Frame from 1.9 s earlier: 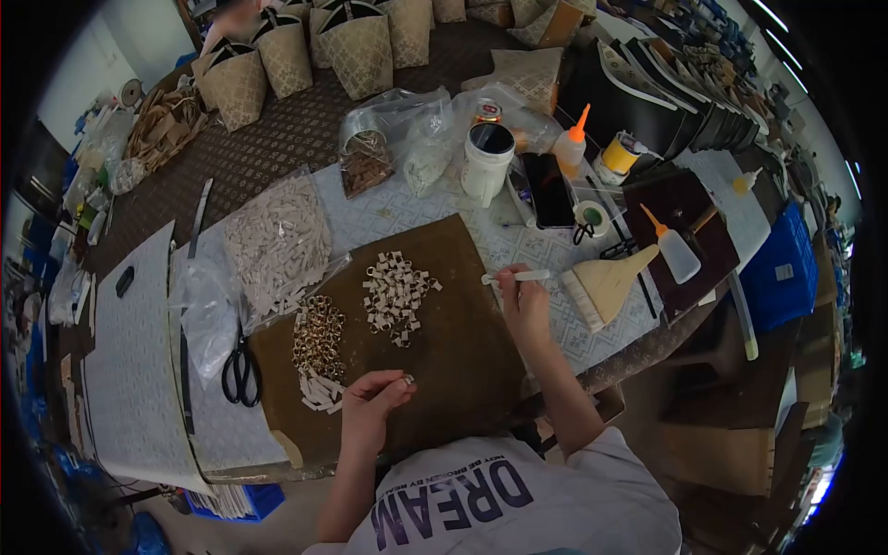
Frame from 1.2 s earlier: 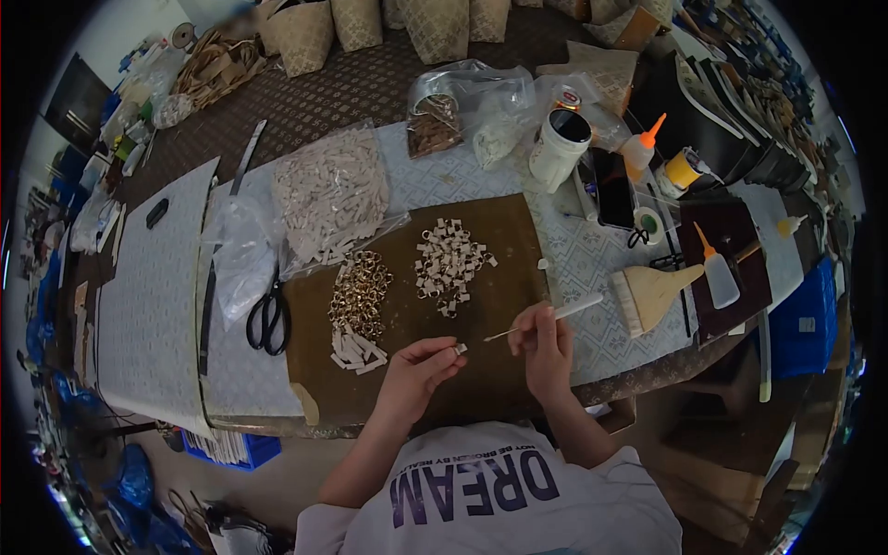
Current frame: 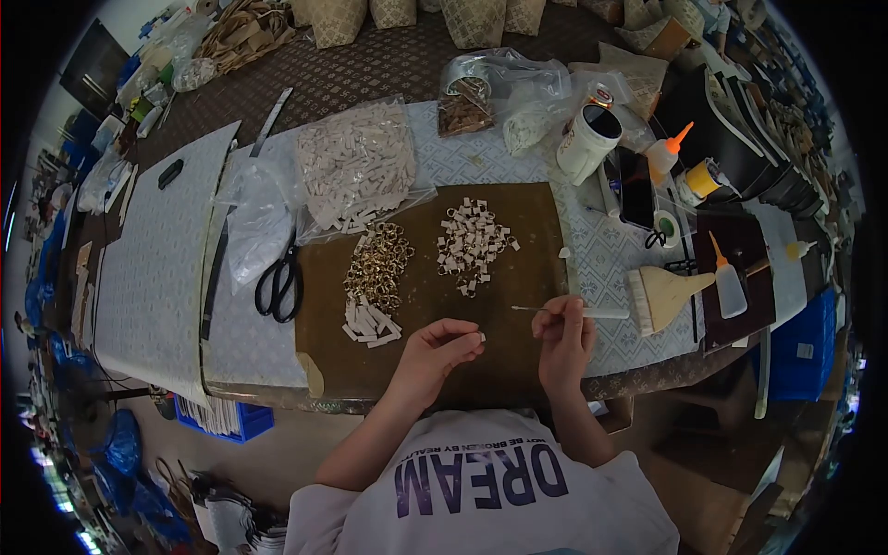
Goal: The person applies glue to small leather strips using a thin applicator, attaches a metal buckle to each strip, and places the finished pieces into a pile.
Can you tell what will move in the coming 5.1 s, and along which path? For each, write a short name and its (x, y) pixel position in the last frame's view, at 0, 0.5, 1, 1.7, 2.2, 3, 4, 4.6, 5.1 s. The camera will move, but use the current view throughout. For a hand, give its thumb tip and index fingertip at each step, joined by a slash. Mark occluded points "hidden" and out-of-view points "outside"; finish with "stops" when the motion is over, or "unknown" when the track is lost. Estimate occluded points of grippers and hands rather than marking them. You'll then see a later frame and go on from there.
white-handled glue applicator: (574, 312) (551, 323) (507, 337) (511, 334) (517, 334) (499, 332) (454, 329) (416, 320) (450, 321)
leather strip with buckle: (481, 337) (475, 339) (465, 335) (449, 336) (448, 339) (461, 338) (469, 300) hidden hidden
gold metal buckle: hidden hidden hidden hidden hidden hidden (364, 305) (356, 320) (409, 338)
small beige leather strip: hidden hidden hidden hidden hidden hidden hidden (384, 328) (416, 337)
left hand: (471, 338)/(473, 329) (468, 338)/(450, 334) (455, 335)/(437, 336) (444, 336)/(416, 350) (443, 337)/(416, 353) (453, 346)/(456, 336) (375, 305)/(371, 298) (350, 328)/(352, 314) (413, 346)/(414, 325)
right hand: (580, 301)/(554, 313) (541, 311)/(527, 304) (475, 343)/(478, 327) (486, 331)/(482, 322) (500, 321)/(486, 317) (467, 343)/(481, 330) (441, 317)/(440, 309) (393, 326)/(403, 314) (423, 333)/(433, 320)

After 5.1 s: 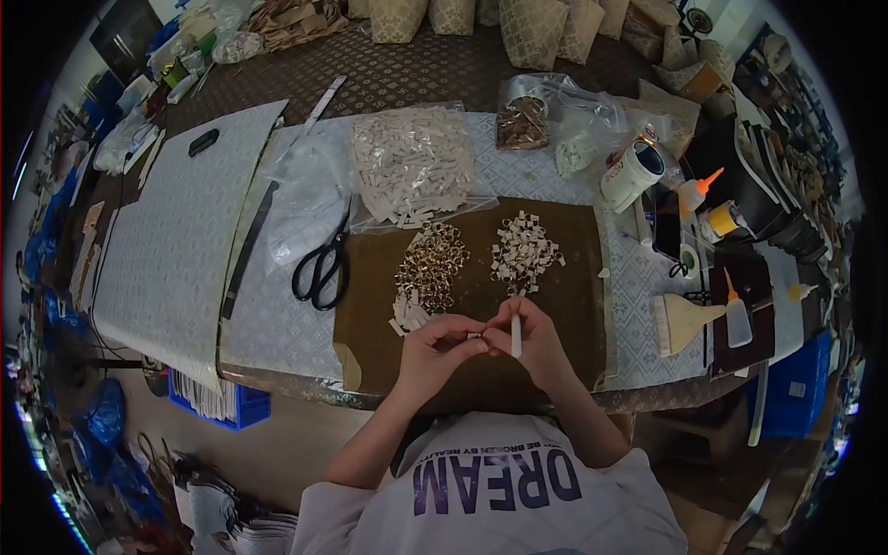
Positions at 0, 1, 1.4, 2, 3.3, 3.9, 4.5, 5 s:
white-handled glue applicator: (516, 323) (538, 330) (538, 332) (572, 316) (562, 331) (542, 338) (506, 327) (458, 323)
gold metal buckle: (475, 336) (499, 348) (498, 337) (497, 330) (504, 331) (501, 336) (448, 333) (471, 335)
small beige leather strip: (481, 336) (500, 348) (499, 337) (496, 333) (504, 334) (501, 337) (448, 334) (471, 336)
left hand: (478, 345)/(481, 324) (492, 346)/(505, 336) (490, 344)/(492, 330) (485, 335)/(489, 323) (494, 333)/(496, 323) (492, 334)/(481, 329) (442, 335)/(417, 347) (404, 341)/(382, 362)
right hand: (489, 333)/(500, 321) (512, 338)/(524, 329) (508, 339)/(523, 329) (565, 309)/(547, 298) (535, 330)/(535, 319) (508, 341)/(516, 326) (482, 318)/(482, 308) (445, 332)/(446, 319)

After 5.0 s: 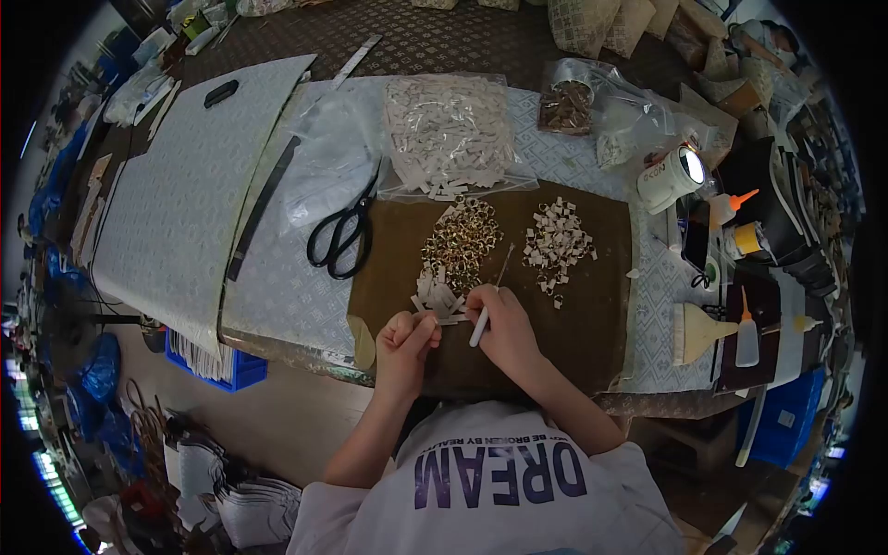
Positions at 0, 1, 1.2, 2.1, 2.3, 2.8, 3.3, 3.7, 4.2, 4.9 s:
white-handled glue applicator: (487, 308) (584, 335) (594, 308) (592, 310) (590, 310) (576, 314) (574, 320) (576, 325) (621, 312) (668, 284)
gold metal buckle: (502, 324) (550, 333) (569, 301) hidden hidden hidden hidden hidden hidden hidden
small beige leather strip: (502, 324) (550, 333) (569, 301) hidden hidden hidden hidden hidden hidden hidden
gold metal buckle: hidden hidden hidden hidden (515, 291) (525, 313) (535, 326) (538, 321) (545, 322) (555, 329)
small beige leather strip: (462, 316) hidden hidden (557, 302) (553, 302) (536, 313) (537, 326) (540, 321) (544, 325) (554, 331)
left hand: (430, 323)/(403, 344) (538, 338)/(541, 331) (510, 309)/(512, 300) (485, 288)/(487, 276) (507, 288)/(516, 280) (514, 312)/(525, 302) (526, 330)/(531, 316) (531, 327)/(533, 315) (534, 325)/(537, 311) (544, 329)/(548, 318)
right hand: (472, 316)/(476, 303) (554, 339)/(574, 336) (573, 302)/(588, 303) (567, 305)/(575, 300) (563, 306)/(572, 300) (547, 317)/(559, 306) (548, 323)/(558, 312) (547, 328)/(557, 316) (615, 303)/(603, 291) (663, 274)/(661, 280)

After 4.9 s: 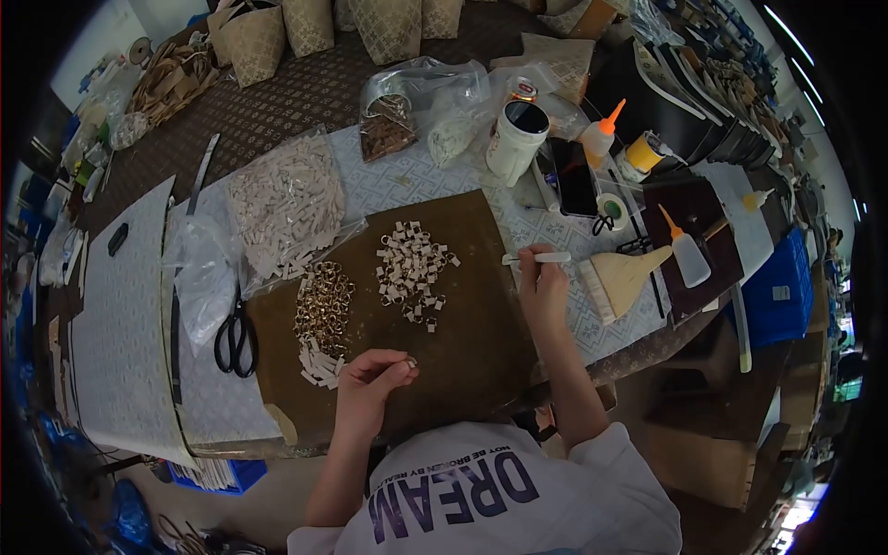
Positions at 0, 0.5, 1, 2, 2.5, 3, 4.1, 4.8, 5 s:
white-handled glue applicator: (536, 258) (553, 263) (480, 331) (468, 353) (448, 364) (439, 366) (441, 354) (445, 353) (450, 317)
gold metal buckle: (412, 362) (408, 359) (414, 364) (413, 372) (407, 376) (395, 375) (399, 369) (416, 364) (419, 324)
small beige leather strip: (412, 365) (408, 360) (414, 364) (413, 373) (407, 377) (395, 375) (400, 370) (416, 364) (419, 324)
left hand: (400, 367)/(400, 355) (396, 364)/(398, 350) (397, 369)/(403, 355) (401, 376)/(403, 363) (399, 377)/(389, 375) (388, 378)/(364, 394) (392, 375)/(388, 368) (402, 370)/(405, 361) (344, 325)/(341, 316)
right hand: (524, 251)/(528, 257) (535, 255)/(530, 263) (470, 324)/(458, 339) (439, 359)/(437, 346) (417, 380)/(417, 363) (409, 381)/(406, 362) (408, 372)/(416, 351) (419, 361)/(430, 349) (427, 319)/(435, 314)

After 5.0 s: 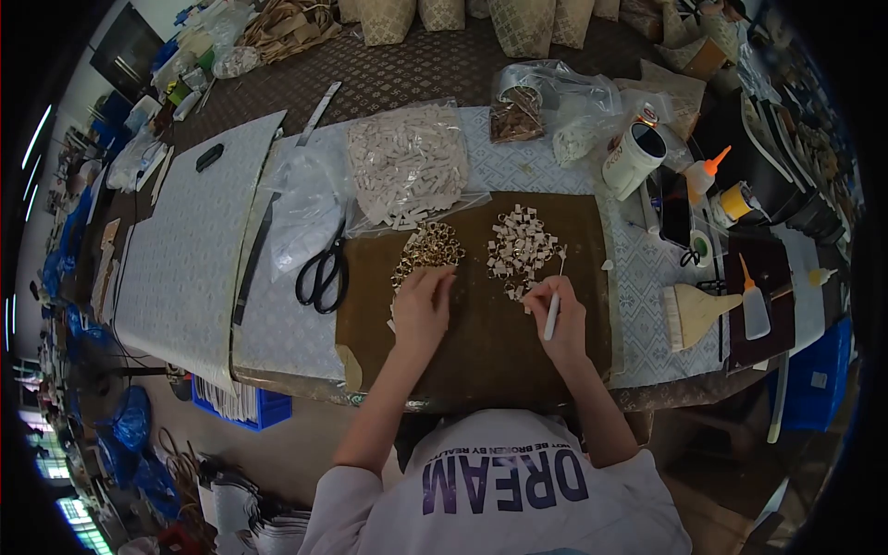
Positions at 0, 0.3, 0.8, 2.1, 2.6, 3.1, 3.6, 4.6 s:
white-handled glue applicator: (555, 301) (543, 303) (456, 329) (516, 320) (556, 327) (570, 328) (592, 319) (591, 320)
gold metal buckle: hidden hidden (394, 285) (470, 339) (513, 332) (531, 337) (521, 335) (512, 331)
small beige leather strip: hidden hidden (435, 330) (473, 339) (514, 332) (531, 337) (521, 338) (512, 333)
left hand: (454, 283)/(454, 274) (438, 265)/(436, 256) (394, 292)/(399, 284) (458, 338)/(472, 324) (505, 337)/(507, 326) (521, 338)/(527, 326) (509, 338)/(512, 324) (496, 333)/(503, 321)
right hand: (532, 298)/(542, 295) (528, 299)/(530, 292) (452, 339)/(450, 329) (489, 336)/(502, 322) (524, 339)/(541, 327) (539, 340)/(558, 329) (578, 319)/(567, 297) (591, 311)/(569, 322)

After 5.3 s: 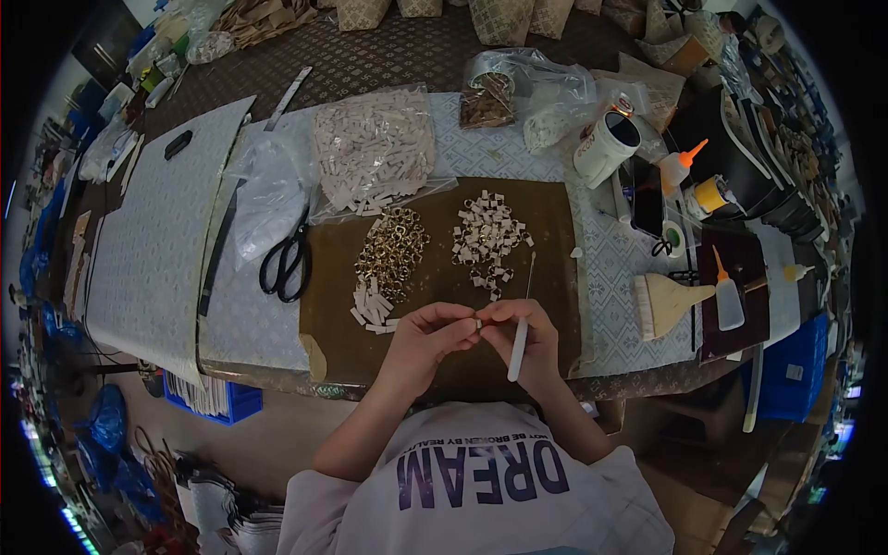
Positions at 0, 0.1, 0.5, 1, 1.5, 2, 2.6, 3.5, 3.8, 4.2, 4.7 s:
white-handled glue applicator: (523, 325) (522, 324) (516, 325) (517, 324) (515, 322) (505, 320) (515, 329) (428, 321) (410, 324) (449, 309) (467, 314)
gold metal buckle: (477, 323) (476, 324) (475, 325) (466, 323) (460, 322) (469, 323) (482, 330) (494, 295) (494, 295) hidden hidden
small beige leather strip: (477, 325) (476, 325) (475, 326) (466, 324) (460, 323) (469, 323) (482, 330) (494, 295) (494, 295) hidden hidden
gold metal buckle: hidden hidden hidden hidden hidden hidden hidden (391, 239) (347, 282) (397, 316) (425, 328)
small beige leather strip: hidden hidden hidden hidden (396, 322) (396, 322) (396, 322) (396, 322) (385, 325) (410, 316) (426, 327)
left hand: (463, 323)/(469, 312) (463, 324)/(468, 312) (463, 323)/(454, 318) (456, 322)/(429, 334) (453, 324)/(424, 340) (457, 329)/(457, 316) (469, 332)/(476, 321) (384, 250)/(387, 241) (340, 285)/(344, 272) (389, 318)/(396, 308) (414, 328)/(424, 315)
right hand: (487, 332)/(496, 316) (485, 331)/(494, 316) (482, 330)/(487, 316) (486, 324)/(491, 312) (487, 319)/(489, 310) (472, 329)/(481, 312) (484, 333)/(502, 330) (419, 330)/(421, 322) (409, 333)/(405, 327) (424, 316)/(436, 311) (439, 323)/(454, 315)

